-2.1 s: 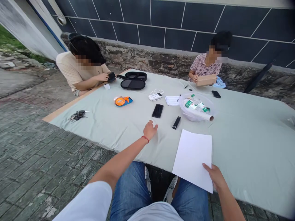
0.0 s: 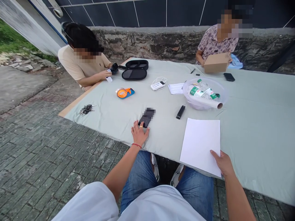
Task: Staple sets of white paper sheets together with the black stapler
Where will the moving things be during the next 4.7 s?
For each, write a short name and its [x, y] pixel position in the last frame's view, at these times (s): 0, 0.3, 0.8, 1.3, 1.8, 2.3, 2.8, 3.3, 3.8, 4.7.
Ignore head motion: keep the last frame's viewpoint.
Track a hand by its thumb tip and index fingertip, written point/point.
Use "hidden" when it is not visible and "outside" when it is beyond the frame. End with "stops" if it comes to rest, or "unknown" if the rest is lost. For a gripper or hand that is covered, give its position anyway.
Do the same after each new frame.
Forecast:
stack of white paper sheets: [201, 145] [201, 146] [202, 145] [201, 145] [202, 144] [187, 142] [190, 147] [192, 148] [188, 148] [190, 146]
black smartphone: [147, 118] [147, 118] [147, 118] [147, 118] [142, 122] stops
left hand: [148, 128]/[143, 123] [148, 128]/[144, 123] [148, 129]/[143, 123] [148, 125]/[137, 120] [144, 129]/[132, 123] [177, 136]/[176, 135] [174, 134]/[174, 133] [172, 133]/[174, 135] [176, 135]/[174, 134] [174, 131]/[172, 132]
right hand: [210, 152]/[211, 148] [210, 151]/[211, 148] [210, 151]/[211, 148] [210, 152]/[210, 149] [212, 151]/[209, 150] [198, 151]/[195, 149] [206, 152]/[204, 150] [207, 151]/[205, 149] [201, 151]/[200, 150] [205, 147]/[204, 145]

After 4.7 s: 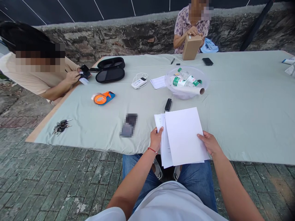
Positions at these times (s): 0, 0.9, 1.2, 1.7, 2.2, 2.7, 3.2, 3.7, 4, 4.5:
stack of white paper sheets: [183, 137] [182, 137] [182, 137] [182, 137] [182, 137] [181, 137] [181, 138] [180, 138] [179, 138] [177, 138]
left hand: [164, 127]/[163, 128] [161, 128]/[161, 129] [161, 130]/[159, 127] [160, 129]/[156, 125] [162, 129]/[163, 130] [164, 130]/[159, 132] [163, 131]/[159, 132] [162, 131]/[154, 125] [162, 131]/[160, 129] [159, 129]/[159, 129]
right hand: [197, 134]/[195, 133] [195, 135]/[194, 134] [195, 135]/[194, 134] [195, 135]/[194, 134] [194, 135]/[193, 134] [195, 135]/[194, 134] [195, 135]/[194, 134] [194, 136]/[193, 134] [195, 135]/[196, 134] [190, 135]/[190, 135]

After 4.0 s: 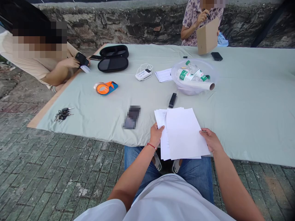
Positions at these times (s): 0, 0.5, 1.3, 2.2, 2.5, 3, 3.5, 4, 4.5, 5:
stack of white paper sheets: [183, 133] [180, 133] [182, 124] [180, 116] [179, 119] [182, 119] [175, 125] [176, 133] [180, 144] [182, 113]
left hand: [166, 126]/[163, 123] [163, 123]/[163, 123] [167, 124]/[167, 119] [161, 119]/[162, 104] [164, 126]/[165, 115] [168, 127]/[167, 117] [166, 124]/[167, 124] [169, 132]/[169, 131] [171, 143]/[171, 140] [167, 117]/[166, 105]
right hand: [199, 131]/[199, 131] [194, 131]/[193, 131] [195, 127]/[193, 120] [192, 121]/[189, 110] [190, 121]/[187, 114] [191, 123]/[189, 113] [187, 136]/[184, 134] [189, 136]/[186, 135] [192, 141]/[189, 139] [204, 127]/[198, 118]

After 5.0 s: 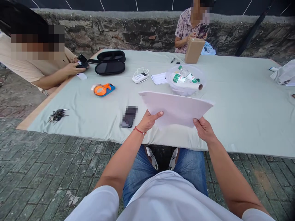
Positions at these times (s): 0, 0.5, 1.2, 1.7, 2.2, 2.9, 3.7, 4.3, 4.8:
stack of white paper sheets: [176, 109] [177, 111] [174, 118] [175, 122] [175, 133] [175, 133] [176, 133] [174, 133] [172, 131]
left hand: [162, 112]/[161, 103] [166, 117]/[165, 111] [167, 118]/[167, 115] [166, 122]/[164, 118] [160, 119]/[161, 119] [161, 112]/[160, 109] [161, 113]/[160, 114] [161, 114]/[161, 117] [159, 113]/[160, 115]
right hand: [194, 120]/[189, 113] [190, 117]/[186, 111] [190, 111]/[185, 101] [204, 120]/[188, 120] [189, 137]/[185, 136] [188, 136]/[184, 136] [190, 134]/[188, 134] [189, 129]/[186, 131] [182, 114]/[180, 116]

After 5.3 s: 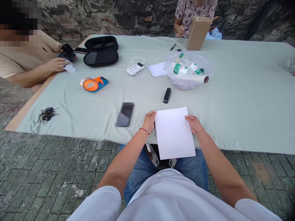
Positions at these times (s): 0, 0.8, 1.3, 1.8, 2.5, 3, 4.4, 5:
stack of white paper sheets: [174, 133] [174, 132] [173, 131] [174, 133] [174, 134] [173, 132] [175, 125] [175, 124]
left hand: [158, 110]/[156, 114] [158, 113]/[158, 115] [158, 113]/[159, 116] [160, 111]/[159, 116] [159, 112]/[160, 115] [160, 109]/[161, 115] [164, 115]/[164, 117] [164, 120]/[166, 121]
right hand: [184, 116]/[183, 118] [185, 114]/[184, 116] [187, 114]/[185, 116] [189, 112]/[188, 116] [189, 113]/[188, 116] [189, 109]/[187, 105] [190, 111]/[191, 113] [190, 112]/[192, 113]

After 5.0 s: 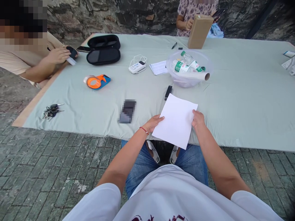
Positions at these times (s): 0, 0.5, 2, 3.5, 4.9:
stack of white paper sheets: [176, 121] [173, 117] [182, 119] [176, 121] [179, 132]
left hand: [166, 117]/[167, 118] [163, 116]/[163, 116] [165, 112]/[166, 113] [164, 121]/[164, 122] [161, 112]/[161, 113]
right hand: [191, 109]/[193, 111] [186, 116]/[188, 115] [189, 111]/[188, 110] [190, 132]/[187, 132] [196, 146]/[190, 141]

